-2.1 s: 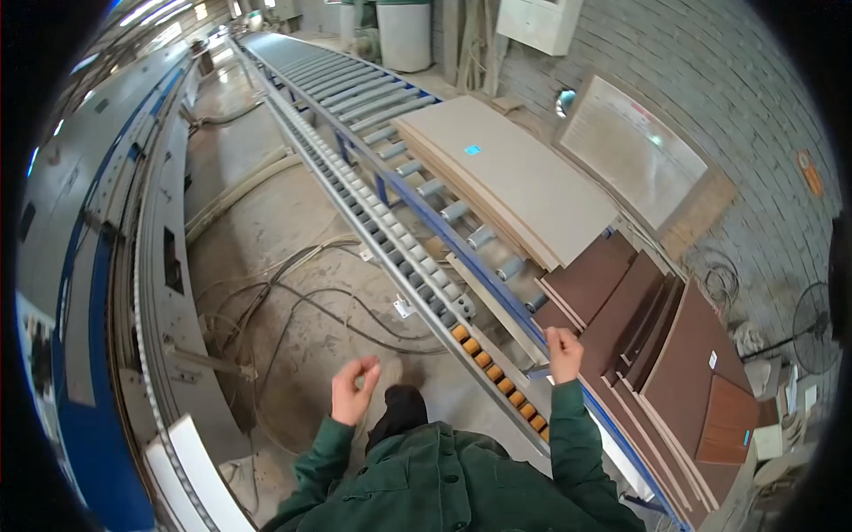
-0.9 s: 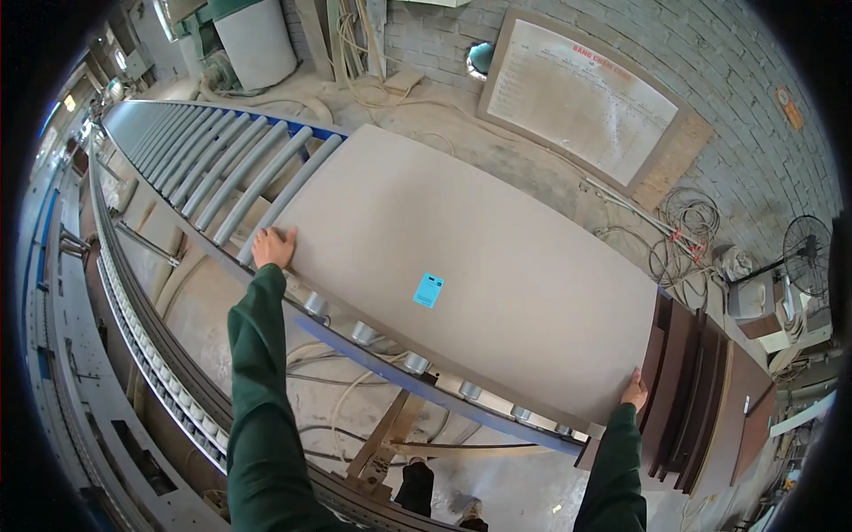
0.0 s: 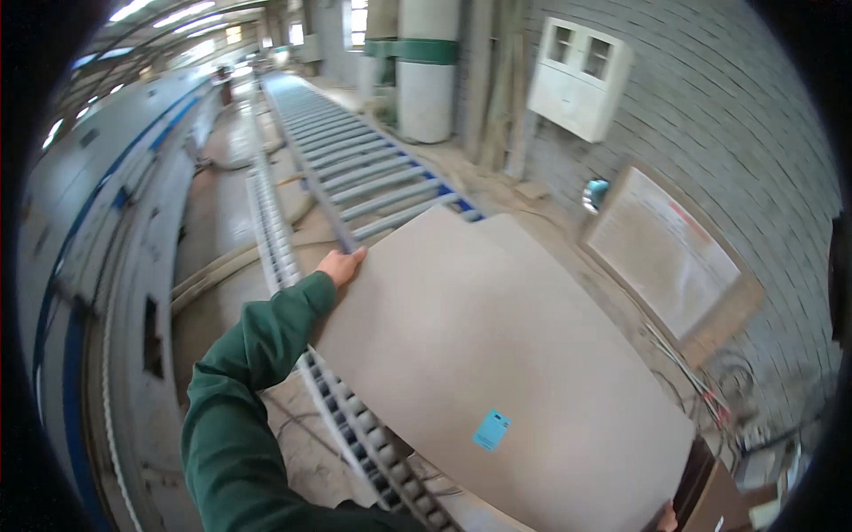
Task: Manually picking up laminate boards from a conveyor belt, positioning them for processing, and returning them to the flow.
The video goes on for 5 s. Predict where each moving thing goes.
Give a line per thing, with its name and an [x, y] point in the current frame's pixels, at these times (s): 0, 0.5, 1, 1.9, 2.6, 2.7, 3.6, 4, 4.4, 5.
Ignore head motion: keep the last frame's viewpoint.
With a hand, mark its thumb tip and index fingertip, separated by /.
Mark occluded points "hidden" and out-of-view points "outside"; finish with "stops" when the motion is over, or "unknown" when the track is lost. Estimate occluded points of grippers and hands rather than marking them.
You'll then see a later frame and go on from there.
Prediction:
beige laminate board with blue sticker: [499, 372] outside hidden hidden hidden hidden hidden hidden hidden hidden
right hand: [664, 493]/[659, 498] [661, 432]/[651, 424] [340, 512]/[348, 502] unknown

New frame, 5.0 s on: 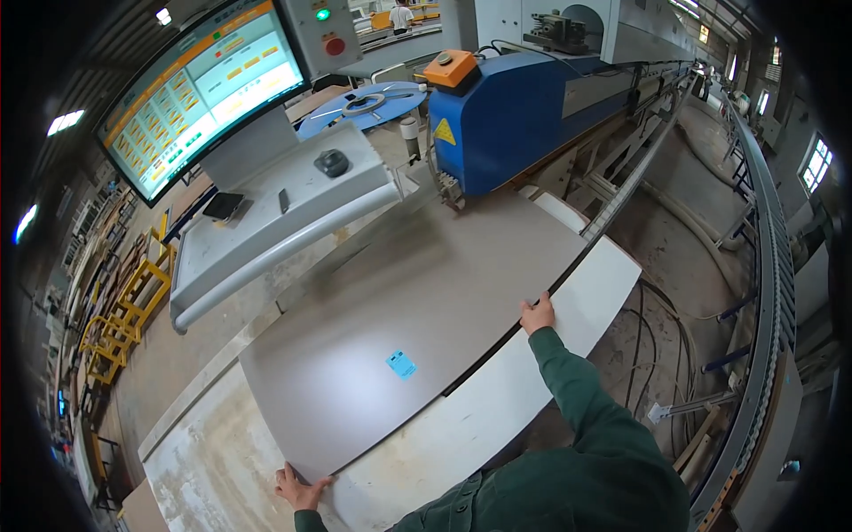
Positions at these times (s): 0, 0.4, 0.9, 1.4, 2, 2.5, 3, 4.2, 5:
beige laminate board with blue sticker: [413, 317] [440, 293] [462, 267] [497, 246] [630, 146] stops
beige laminate board with blue sticker: [783, 426] [783, 426] [783, 426] [783, 426] [783, 426] [783, 426] [785, 431] [780, 417] [790, 336]
left hand: [328, 485]/[285, 468] [359, 462]/[313, 448] [392, 432]/[342, 421] [422, 402]/[381, 391] [664, 349]/[665, 329] [759, 379]/[758, 371] [781, 357]/[781, 348] [784, 341]/[780, 332] [736, 234]/[723, 243]
right hand: [520, 305]/[540, 296] [546, 278]/[564, 269] [564, 253]/[577, 244] [636, 351]/[634, 351] [699, 460]/[698, 458] [734, 514]/[729, 516] [713, 531]/outside outside unknown

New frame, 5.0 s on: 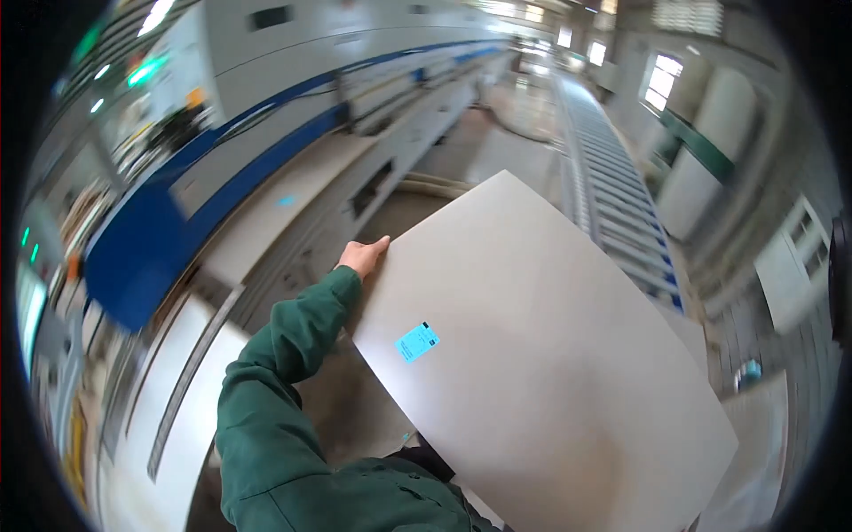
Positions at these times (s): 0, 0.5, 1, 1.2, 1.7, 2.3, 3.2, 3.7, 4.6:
beige laminate board with blue sticker: [532, 372] [251, 419] [160, 472] [151, 479] [151, 487] [140, 502] [147, 503] [145, 496] [142, 489]
left hand: [379, 242]/[370, 262] [153, 427]/[160, 433] unknown
right hand: [690, 521]/[690, 519] [580, 380]/[584, 377] [252, 358]/[273, 361] [204, 364]/[220, 369] [206, 369]/[217, 367] [203, 474]/[214, 456] stops

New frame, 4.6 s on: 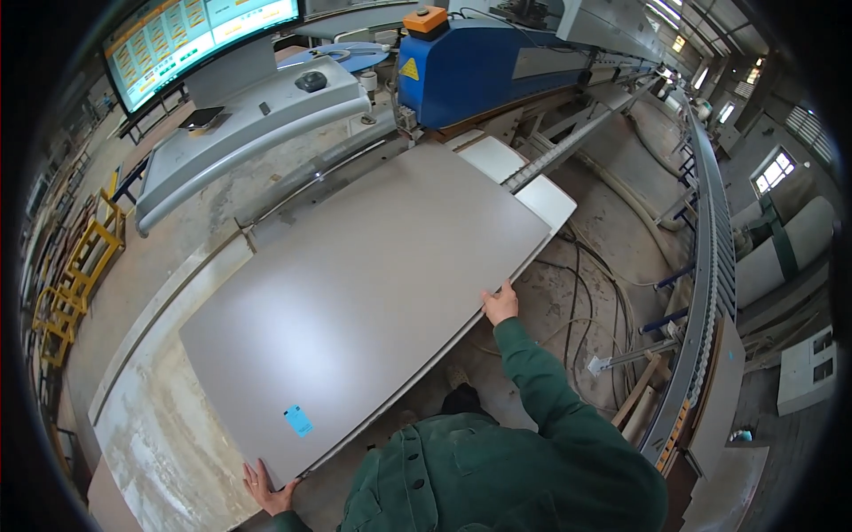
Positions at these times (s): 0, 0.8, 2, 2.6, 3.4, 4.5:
beige laminate board with blue sticker: [366, 295] [333, 273] [360, 247] [395, 226] [417, 196] hidden
left hand: [297, 480]/[256, 461] [267, 439]/[230, 418] [273, 429]/[242, 408] [308, 394]/[287, 377] [369, 339]/[327, 320] [695, 253]/[695, 248]
right hand: [486, 293]/[500, 279] [448, 258]/[472, 248] [460, 247]/[488, 239] [492, 221]/[517, 215] [577, 258]/[574, 255] [714, 386]/[711, 385]

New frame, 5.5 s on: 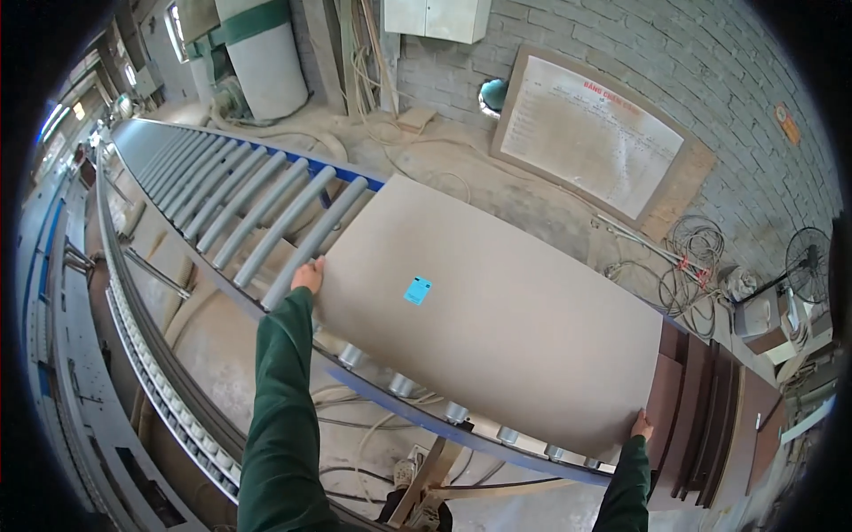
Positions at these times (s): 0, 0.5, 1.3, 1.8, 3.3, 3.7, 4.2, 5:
beige laminate board with blue sticker: [493, 313] [473, 346] outside hidden hidden hidden hidden hidden
left hand: [321, 259]/[316, 272] [298, 287]/[290, 299] outside unknown
right hand: [639, 409]/[641, 416] [639, 436]/[633, 437] [689, 392]/[686, 394] [569, 467]/[574, 437] unknown

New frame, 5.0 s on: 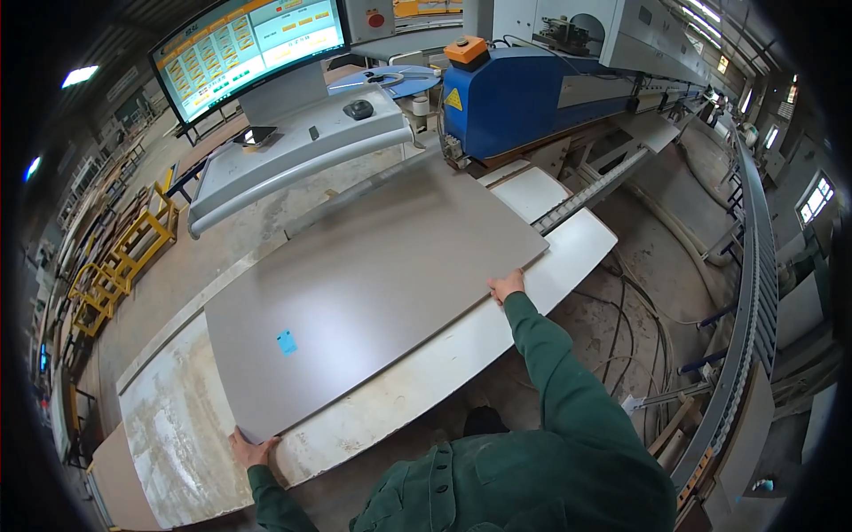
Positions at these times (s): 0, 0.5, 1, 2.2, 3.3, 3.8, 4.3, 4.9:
beige laminate board with blue sticker: [373, 293] [369, 297] [377, 294] [380, 289] [429, 252] [463, 233] [465, 224] [593, 200]
left hand: [275, 442]/[235, 428] [268, 444]/[231, 428] [268, 441]/[232, 426] [269, 443]/[234, 427] [323, 417]/[279, 402] [362, 389]/[318, 375] [387, 364]/[344, 354] [618, 244]/[611, 216]
right hand: [488, 282]/[516, 272] [486, 281]/[515, 268] [488, 280]/[518, 273] [491, 280]/[524, 269] [535, 253]/[558, 243] [558, 236]/[579, 228] [601, 266]/[600, 262] [732, 418]/[733, 418]

